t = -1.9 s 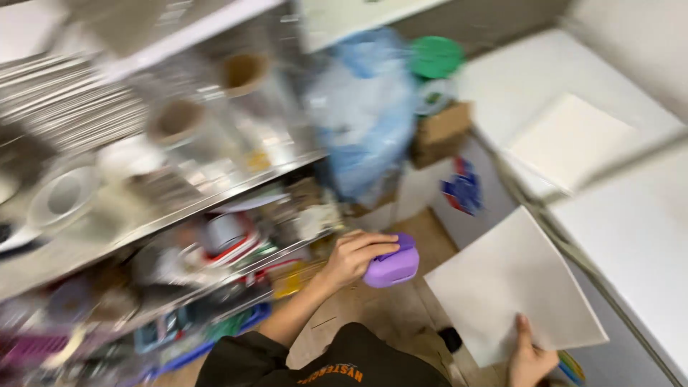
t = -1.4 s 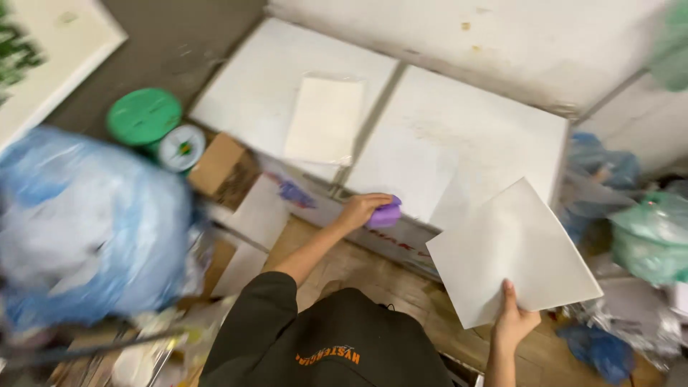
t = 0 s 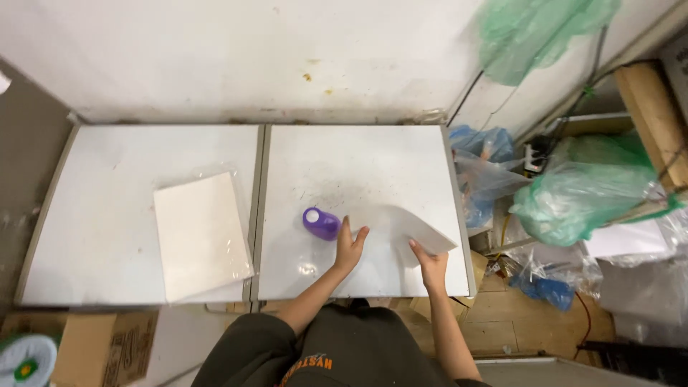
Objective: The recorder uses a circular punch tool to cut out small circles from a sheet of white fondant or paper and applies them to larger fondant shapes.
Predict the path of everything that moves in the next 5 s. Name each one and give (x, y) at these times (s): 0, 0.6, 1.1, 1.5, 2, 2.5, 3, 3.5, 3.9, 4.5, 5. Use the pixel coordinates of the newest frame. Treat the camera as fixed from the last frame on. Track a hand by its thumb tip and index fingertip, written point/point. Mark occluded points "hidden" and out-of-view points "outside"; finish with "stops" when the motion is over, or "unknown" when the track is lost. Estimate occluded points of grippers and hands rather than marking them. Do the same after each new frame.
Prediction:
purple circle punch: (321, 224) (321, 224) (321, 224) (321, 224) (321, 224) (337, 225) (339, 228) (345, 225) stops
glossy white sheet: (421, 230) (417, 216) (414, 209) (413, 210) (404, 226) (392, 249) (395, 246) (376, 244) (377, 266) stops
left hand: (367, 227)/(360, 216) (370, 219)/(357, 213) (372, 221)/(359, 213) (374, 219)/(371, 207) (373, 216)/(368, 209) (333, 192)/(327, 192) (323, 200)/(325, 200) (335, 196)/(325, 195) (327, 200)/(326, 195) (343, 197)/(338, 201) (354, 199)/(345, 214)
right hand: (412, 244)/(417, 239) (426, 222)/(427, 218) (428, 220)/(427, 218) (433, 214)/(431, 217) (418, 233)/(419, 234) (410, 246)/(412, 248) (411, 243)/(417, 247) (390, 241)/(393, 241) (395, 258)/(397, 261) stops

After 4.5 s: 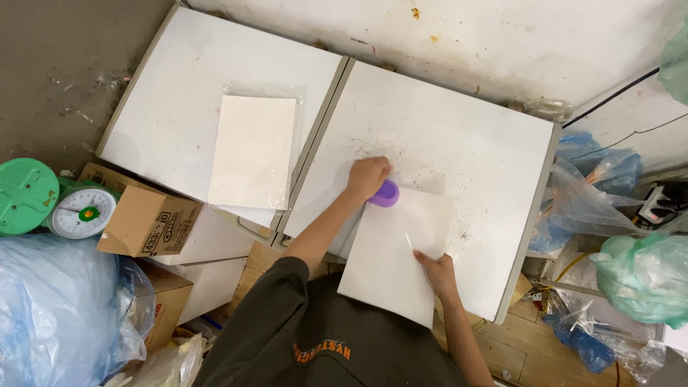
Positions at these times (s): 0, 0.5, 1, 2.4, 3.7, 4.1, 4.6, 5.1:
purple circle punch: (384, 192) (385, 192) (384, 190) (386, 202) (391, 204) stops
glossy white sheet: (397, 253) (394, 252) (396, 251) (399, 245) (403, 241) (405, 234) (409, 230) (408, 227)
left hand: (389, 164)/(383, 166) (399, 172)/(384, 183) (392, 167)/(383, 180) (397, 174)/(386, 147) (402, 179)/(398, 149) (405, 172)/(387, 153) stops
right hand: (415, 252)/(416, 253) (414, 250)/(416, 252) (414, 253)/(415, 255) (417, 249)/(416, 252) (419, 247)/(418, 250) (423, 240)/(424, 242) (426, 238)/(427, 239) (425, 236)/(427, 236)

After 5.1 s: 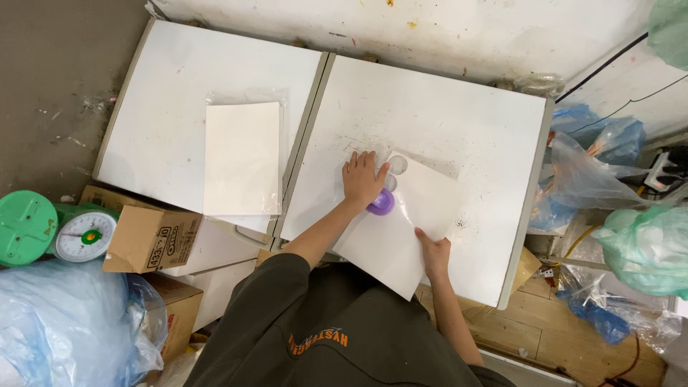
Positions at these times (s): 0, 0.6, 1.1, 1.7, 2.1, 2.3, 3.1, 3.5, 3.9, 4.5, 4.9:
purple circle punch: (382, 201) (379, 201) (380, 205) (379, 213) (379, 212) (376, 210) (376, 213) (377, 215) (377, 215) (375, 215) (372, 213)
glossy white sheet: (400, 223) (400, 223) (407, 222) (408, 217) (409, 217) (408, 216) (418, 206) stops
left hand: (387, 166)/(372, 154) (376, 169)/(374, 154) (384, 176)/(369, 147) (383, 180)/(367, 157) (383, 180)/(369, 158) (378, 181)/(371, 158) (381, 185)/(369, 159) (381, 183)/(368, 160) (381, 183)/(368, 161) (378, 183)/(368, 163) (369, 182)/(374, 163)
right hand: (418, 231)/(420, 230) (416, 232)/(417, 232) (422, 230)/(426, 229) (425, 225)/(430, 222) (425, 225)/(430, 223) (425, 226)/(431, 223) (430, 219)/(436, 216) (433, 215)/(439, 213) stops

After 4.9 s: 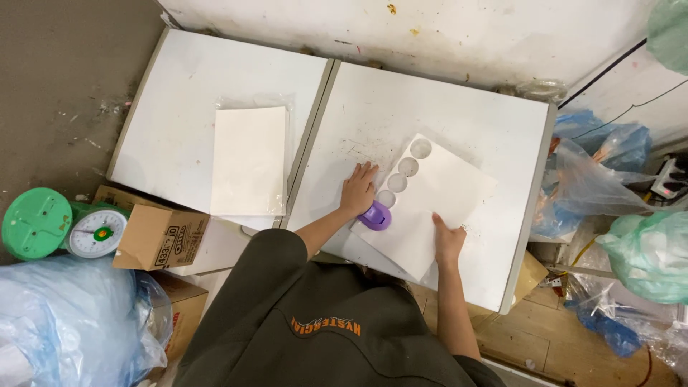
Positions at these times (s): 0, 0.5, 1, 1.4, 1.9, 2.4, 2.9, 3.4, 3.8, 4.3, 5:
glossy white sheet: (423, 205) (426, 207) (445, 199) (439, 215) (439, 216) (443, 214) (457, 217) (435, 200) (436, 200) (436, 201) (430, 181)
left hand: (372, 184)/(377, 166) (379, 184)/(380, 176) (381, 194)/(374, 184) (379, 191)/(374, 185) (373, 189)/(371, 189) (375, 190)/(374, 195) (383, 184)/(370, 169) (371, 180)/(352, 164) (377, 181)/(355, 168) (381, 191)/(368, 172) (378, 180)/(350, 162)
right hand: (435, 215)/(441, 214) (441, 216)/(448, 214) (453, 213)/(458, 212) (442, 232)/(443, 232) (442, 233)/(443, 232) (445, 232)/(445, 233) (455, 231)/(454, 229) (437, 218)/(438, 217) (438, 218)/(439, 217) (439, 218)/(439, 218) (432, 201)/(433, 199)

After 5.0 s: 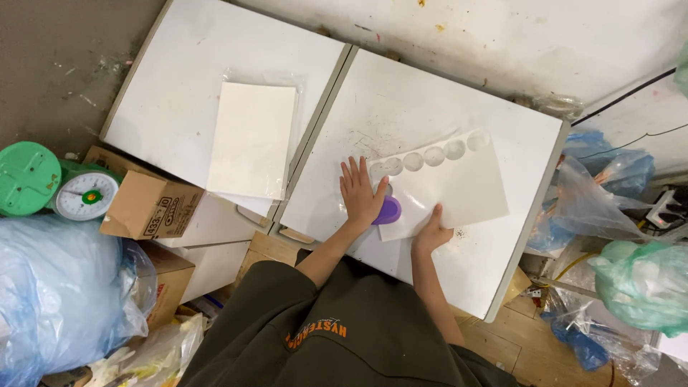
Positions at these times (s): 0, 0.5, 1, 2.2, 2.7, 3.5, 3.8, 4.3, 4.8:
glossy white sheet: (439, 185) (433, 181) (433, 183) (436, 174) (435, 171) (435, 166) (434, 167) (448, 169) (465, 179)
left hand: (387, 179)/(360, 157) (373, 175)/(353, 159) (372, 174)/(352, 160) (379, 180)/(364, 166) (385, 186)/(376, 173) (377, 183)/(373, 182) (394, 211)/(387, 193) (386, 214)/(381, 199) (384, 220)/(381, 203)
right hand: (439, 205)/(440, 203) (432, 202)/(434, 200) (433, 203)/(433, 200) (435, 195)/(436, 191) (433, 192)/(434, 188) (436, 187)/(437, 185) (434, 187)/(436, 185) (447, 191)/(448, 189) (460, 201)/(463, 197)

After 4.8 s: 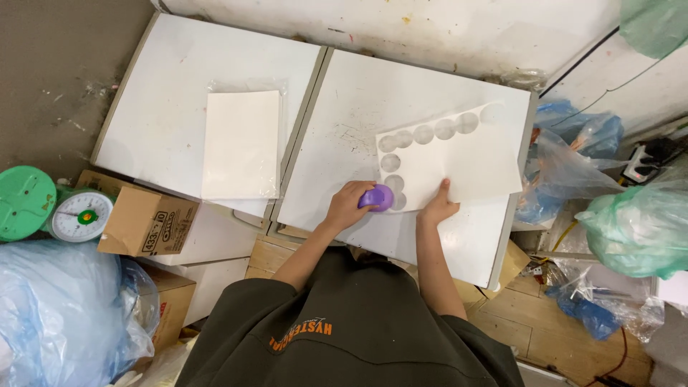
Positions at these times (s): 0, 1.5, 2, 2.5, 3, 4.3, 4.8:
purple circle punch: (376, 198) (344, 206) (344, 206) (351, 190) (340, 184) (265, 182) (258, 192)
glossy white sheet: (448, 158) (431, 171) (464, 179) (466, 184) (460, 186) (429, 199) (429, 199)
left hand: (376, 205)/(371, 188) (376, 183)/(355, 191) (358, 160)/(360, 153) (356, 190)/(352, 175) (341, 175)/(333, 169) (287, 172)/(300, 172) (285, 178)/(297, 174)
right hand: (447, 179)/(449, 176) (515, 231)/(491, 209) (486, 221)/(484, 226) (480, 223)/(509, 223) (480, 222)/(509, 217) (297, 195)/(306, 184) (298, 200)/(302, 192)

